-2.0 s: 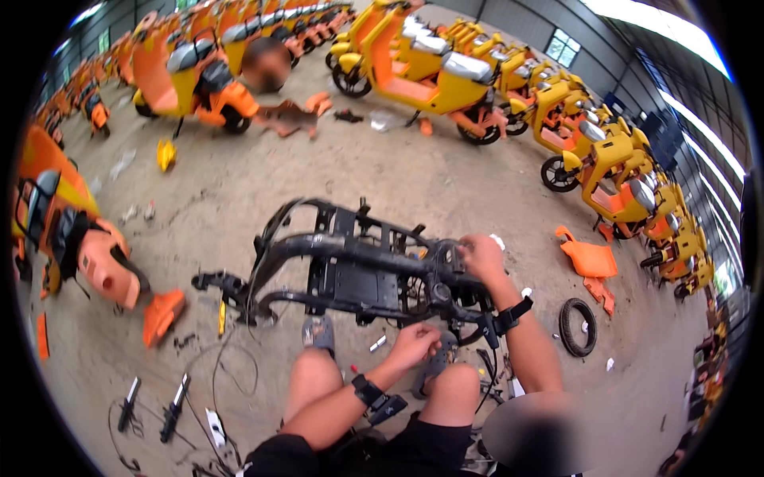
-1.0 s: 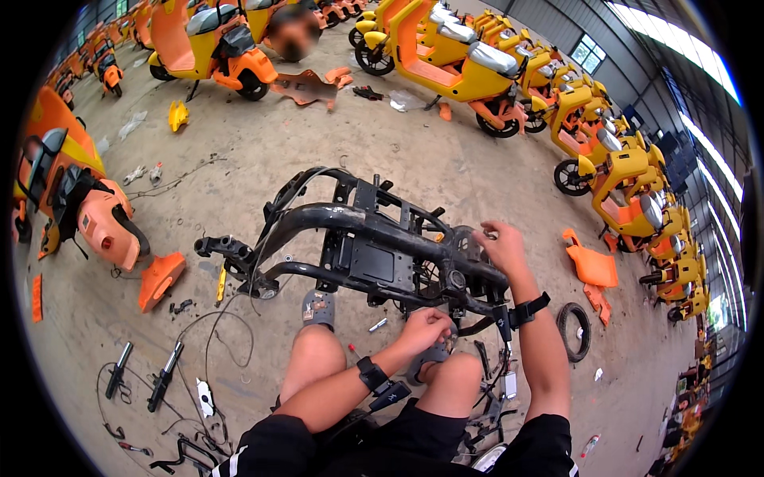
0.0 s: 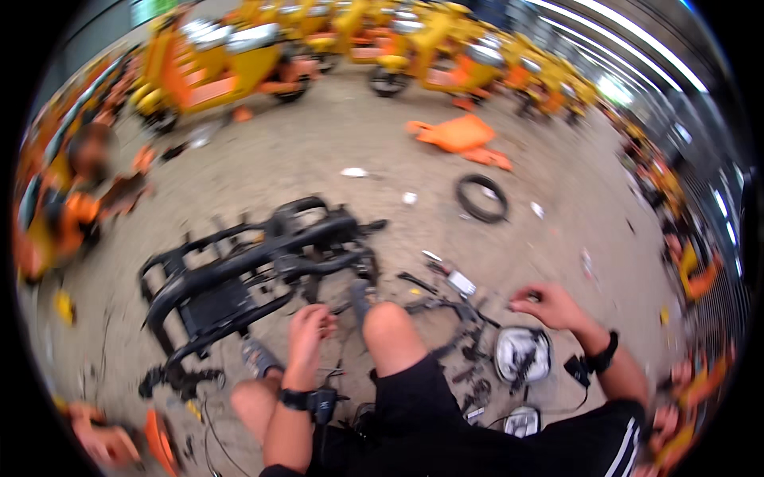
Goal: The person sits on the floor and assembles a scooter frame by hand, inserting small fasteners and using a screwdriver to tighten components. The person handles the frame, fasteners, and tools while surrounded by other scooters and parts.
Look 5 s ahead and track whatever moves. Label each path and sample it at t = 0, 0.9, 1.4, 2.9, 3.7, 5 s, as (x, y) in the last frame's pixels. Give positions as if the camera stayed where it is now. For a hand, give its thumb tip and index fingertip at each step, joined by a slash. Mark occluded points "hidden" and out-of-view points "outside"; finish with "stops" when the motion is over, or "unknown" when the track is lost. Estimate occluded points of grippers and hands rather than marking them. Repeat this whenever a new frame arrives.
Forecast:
dark ring wrench: hidden (360, 371) (364, 358) (373, 340) (374, 347) (379, 341)
steel bolt: hidden hidden (358, 319) (338, 318) (340, 322) (310, 326)
left hand: (322, 309)/(326, 308) (327, 318)/(329, 319) (335, 328)/(341, 319) (345, 331)/(328, 309) (346, 330)/(337, 318) (322, 330)/(302, 313)
right hand: (514, 306)/(515, 303) (307, 381)/(305, 374) (379, 309)/(355, 314) (348, 317)/(341, 318) (350, 318)/(341, 319) (372, 311)/(358, 309)

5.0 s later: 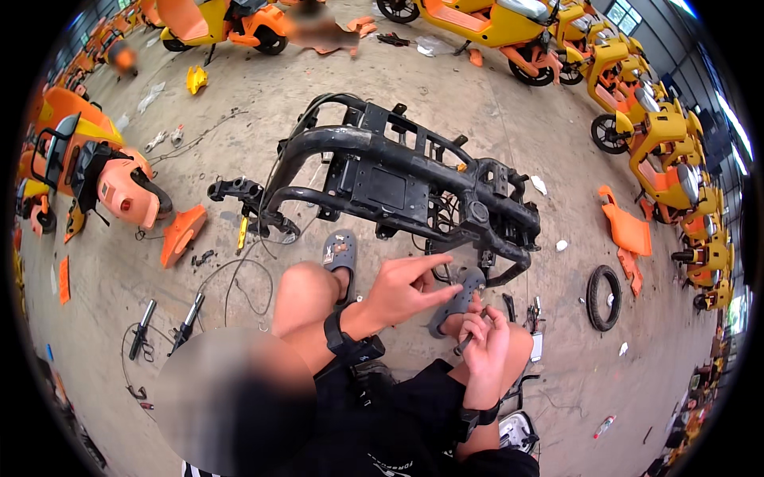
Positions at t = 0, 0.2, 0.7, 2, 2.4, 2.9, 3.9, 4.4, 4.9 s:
dark ring wrench: (469, 333) (468, 336) (462, 336) (463, 337) (461, 334) (456, 335) stops
steel bolt: (446, 274) (452, 277) (447, 273) (417, 247) (389, 236) (385, 236) (384, 218) stops
left hand: (453, 287)/(449, 258) (455, 283)/(451, 264) (454, 272)/(448, 263) (416, 258)/(417, 225) (390, 252)/(379, 233) (389, 249)/(380, 234) (388, 240)/(390, 228) stops

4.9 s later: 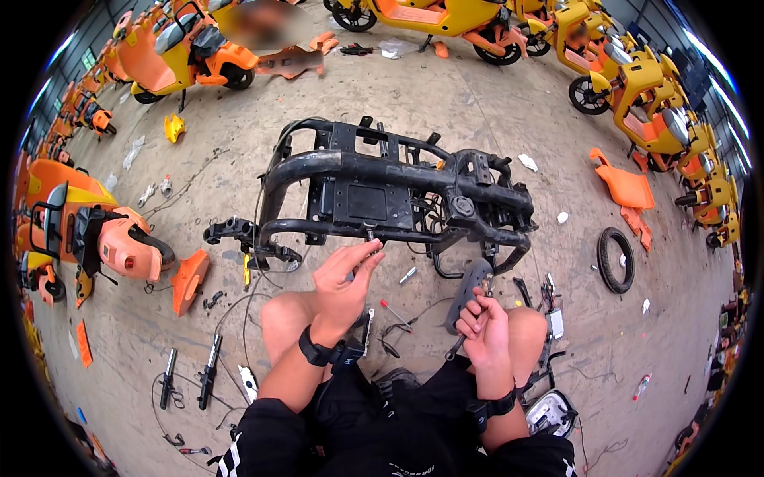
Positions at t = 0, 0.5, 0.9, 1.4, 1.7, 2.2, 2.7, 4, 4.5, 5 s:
black metal scooter frame: (382, 190) (382, 190) (382, 190) (382, 190) (382, 190) (382, 190) (382, 190) (382, 190) (386, 201) (382, 207)
dark ring wrench: (466, 333) (466, 332) (470, 332) (468, 331) (465, 333) (465, 331) (465, 332) (487, 281) (516, 163) (498, 163)
steel bolt: (370, 235) (368, 235) (371, 234) (384, 274) (372, 253) (370, 250) (368, 251) (464, 249) hidden hidden
left hand: (374, 255)/(374, 240) (371, 253)/(368, 240) (371, 251)/(368, 238) (378, 268)/(381, 269) (362, 252)/(368, 253) (360, 248)/(367, 253) (355, 249)/(363, 256) (463, 268)/(459, 239) (486, 275)/(485, 268) (481, 286)/(480, 279)
right hand: (482, 297)/(476, 290) (483, 297)/(476, 290) (486, 296)/(480, 289) (484, 295)/(478, 288) (483, 296)/(477, 289) (480, 296)/(474, 289) (481, 297)/(475, 290) (467, 259)/(462, 252) (506, 158)/(507, 153) (487, 160)/(488, 153)

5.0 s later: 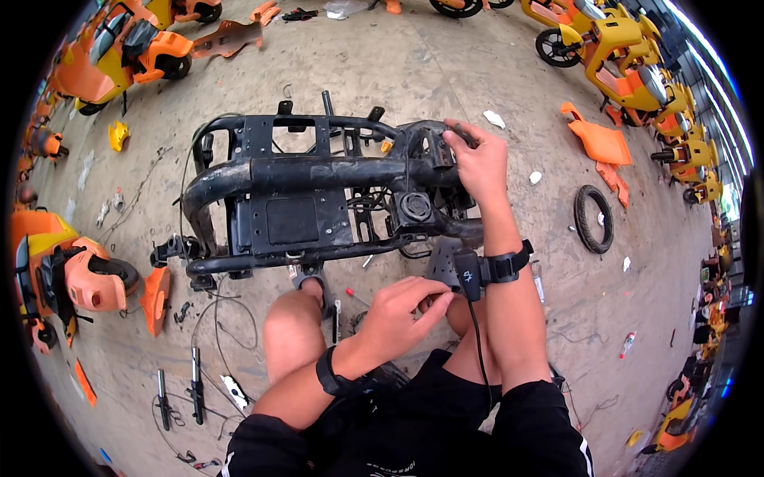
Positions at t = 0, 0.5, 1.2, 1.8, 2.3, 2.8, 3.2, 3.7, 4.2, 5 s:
black metal scooter frame: (331, 193) (323, 190) (331, 165) stops
dark ring wrench: (463, 136) (464, 133) (477, 121) (482, 298) (429, 315) (433, 322) (447, 311) (462, 300) (548, 320) hidden
long grey cable: (183, 215) (183, 215) (183, 215) (194, 283) (151, 220) (69, 189) (172, 248) (222, 370) (227, 359) (217, 332)
left hand: (447, 298)/(446, 290) (440, 299)/(437, 294) (430, 303)/(422, 304) (187, 283)/(185, 274) (146, 232)/(148, 224) (56, 219)/(57, 205) (164, 263)/(164, 252) (246, 411)/(239, 401) (269, 406)/(273, 406) (253, 383)/(254, 382)
right hand: (448, 134)/(450, 124) (449, 129)/(456, 123) (456, 117)/(470, 106) (502, 268)/(489, 240) (431, 298)/(421, 277) (429, 308)/(418, 286) (437, 307)/(426, 285) (456, 273)/(449, 255) (564, 299)/(553, 277) (468, 396)/(470, 395)

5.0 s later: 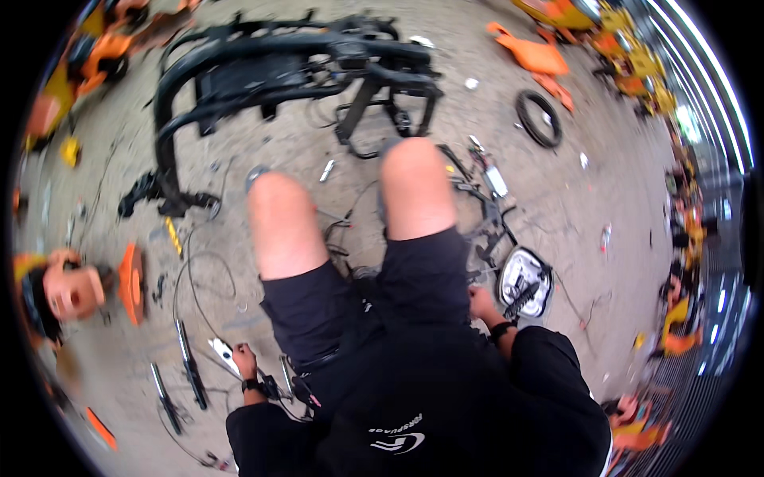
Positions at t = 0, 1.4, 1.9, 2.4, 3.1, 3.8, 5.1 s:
dark ring wrench: hidden hidden hidden hidden (374, 122) (411, 137) (410, 138)
thin black wire: hidden (427, 228) (449, 198) (471, 122) (386, 101) (384, 165) (378, 145)
left hand: (245, 344)/(245, 344) (253, 364)/(251, 365) (194, 307)/(197, 303) (275, 208)/(280, 204) (360, 155)/(355, 142) (372, 147)/(369, 155) (377, 148)/(376, 128)
right hand: (461, 296)/(464, 296) (412, 266)/(417, 271) (453, 218)/(449, 221) (479, 124)/(463, 138) (366, 128)/(374, 146) (391, 138)/(397, 158) (381, 145)/(373, 140)

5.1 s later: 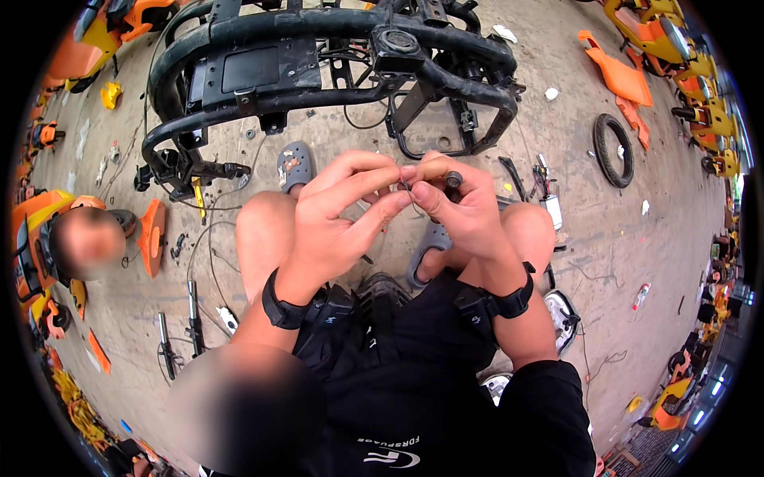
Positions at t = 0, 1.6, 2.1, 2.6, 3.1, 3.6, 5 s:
dark ring wrench: (452, 188) (515, 197) (426, 195) (436, 193) (428, 183) (412, 165) (476, 51)
thin black wire: (406, 191) (368, 169) (394, 186) (388, 175) hidden hidden hidden
left hand: (404, 195)/(406, 169) (341, 139)/(354, 149) (388, 169)/(393, 164) (379, 159)/(386, 160) (422, 224)/(420, 216) (410, 198)/(412, 194) (397, 202)/(396, 198)
right hand: (410, 193)/(403, 179) (491, 158)/(479, 168) (398, 196)/(404, 198) (394, 182)/(398, 162) (455, 157)/(430, 110) (409, 162)/(394, 154) (472, 55)/(472, 48)

